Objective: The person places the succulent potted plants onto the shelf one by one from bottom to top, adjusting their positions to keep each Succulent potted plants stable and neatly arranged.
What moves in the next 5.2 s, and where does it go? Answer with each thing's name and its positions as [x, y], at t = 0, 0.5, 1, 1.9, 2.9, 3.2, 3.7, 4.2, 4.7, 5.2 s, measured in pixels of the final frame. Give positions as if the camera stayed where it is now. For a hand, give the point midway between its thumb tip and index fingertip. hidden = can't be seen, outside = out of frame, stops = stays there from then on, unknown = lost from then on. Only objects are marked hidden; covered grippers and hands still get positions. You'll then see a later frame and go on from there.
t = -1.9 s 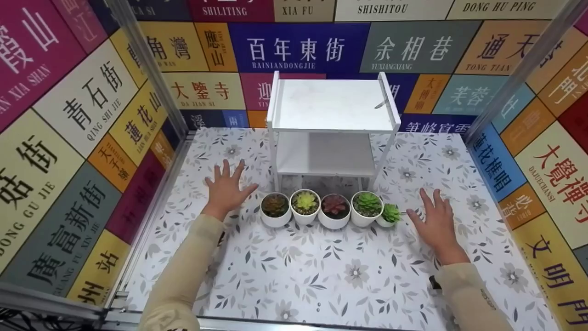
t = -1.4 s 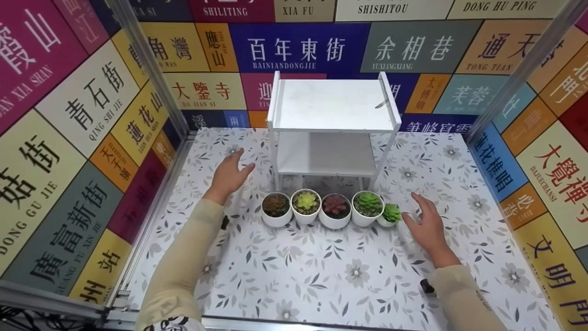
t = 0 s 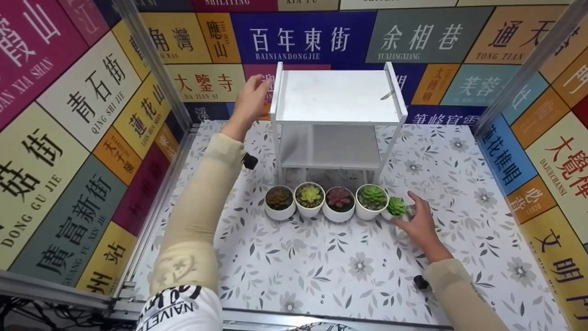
small green succulent in white pot: [394, 208] [394, 208] [394, 208] [394, 208] [394, 208] [395, 208] [395, 208] [400, 208] [402, 204] [405, 199]
left hand: [273, 73] [286, 67] [297, 69] [309, 78] [297, 73] [297, 73] [301, 76] stops

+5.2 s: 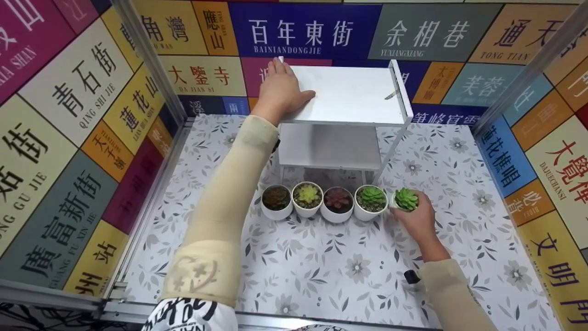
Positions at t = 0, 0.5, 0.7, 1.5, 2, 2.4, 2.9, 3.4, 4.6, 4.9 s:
small green succulent in white pot: [404, 200] [395, 196] [392, 195] [384, 185] [380, 178] [380, 173] [378, 172] [372, 171] [372, 164] [372, 165]
right hand: [406, 196] [397, 192] [393, 191] [387, 180] [382, 173] [382, 168] [380, 166] [376, 164] stops

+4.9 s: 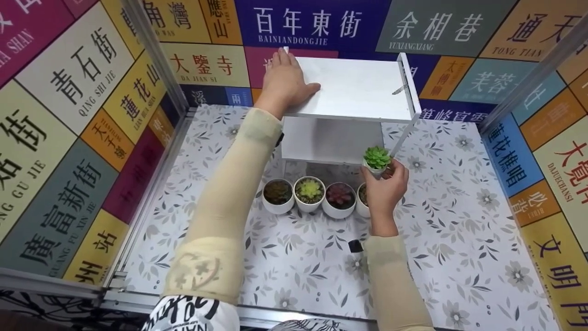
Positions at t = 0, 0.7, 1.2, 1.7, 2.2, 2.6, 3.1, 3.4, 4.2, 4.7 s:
small green succulent in white pot: [376, 161] [376, 160] [376, 159] [375, 155] [375, 152] stops
right hand: [380, 159] [380, 159] [380, 160] [382, 158] [382, 157] [382, 156] [382, 160] [382, 165] [384, 173] [385, 178]

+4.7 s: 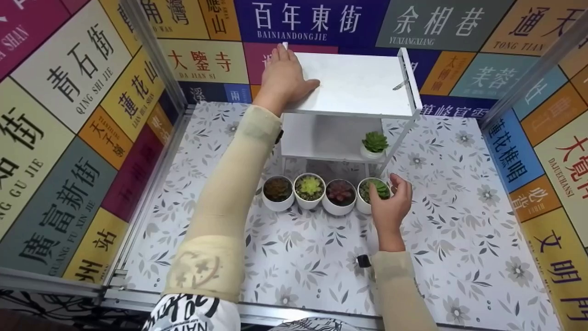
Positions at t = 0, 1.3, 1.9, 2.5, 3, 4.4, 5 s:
right hand: [386, 175] [382, 182] [381, 184] [381, 187] stops

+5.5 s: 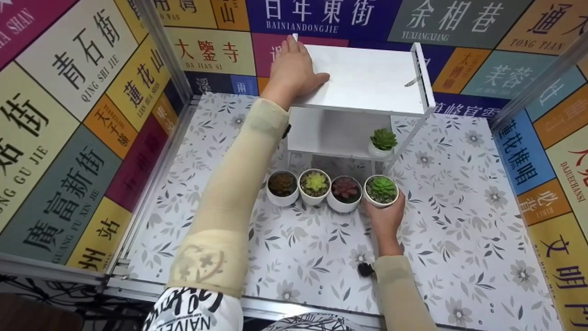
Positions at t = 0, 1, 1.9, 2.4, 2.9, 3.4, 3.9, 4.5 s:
green succulent in larger white pot with pebbles: [381, 192] [385, 193] [387, 190] [385, 189] [384, 188] [380, 185] [376, 182] [368, 178]
right hand: [383, 187] [387, 190] [390, 186] [389, 186] [387, 184] [384, 181] [380, 177] [371, 174]

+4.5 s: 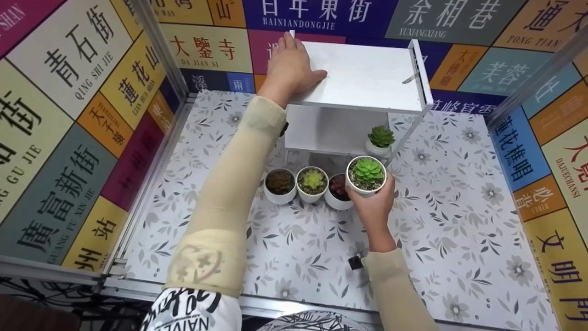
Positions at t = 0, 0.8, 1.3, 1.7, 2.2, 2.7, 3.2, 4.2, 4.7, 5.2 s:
green succulent in larger white pot with pebbles: [366, 176] [361, 166] [361, 159] [361, 155] [362, 152] [360, 149] [360, 149] [359, 147] stops
right hand: [369, 172] [364, 162] [365, 156] [364, 151] [365, 148] [363, 147] stops

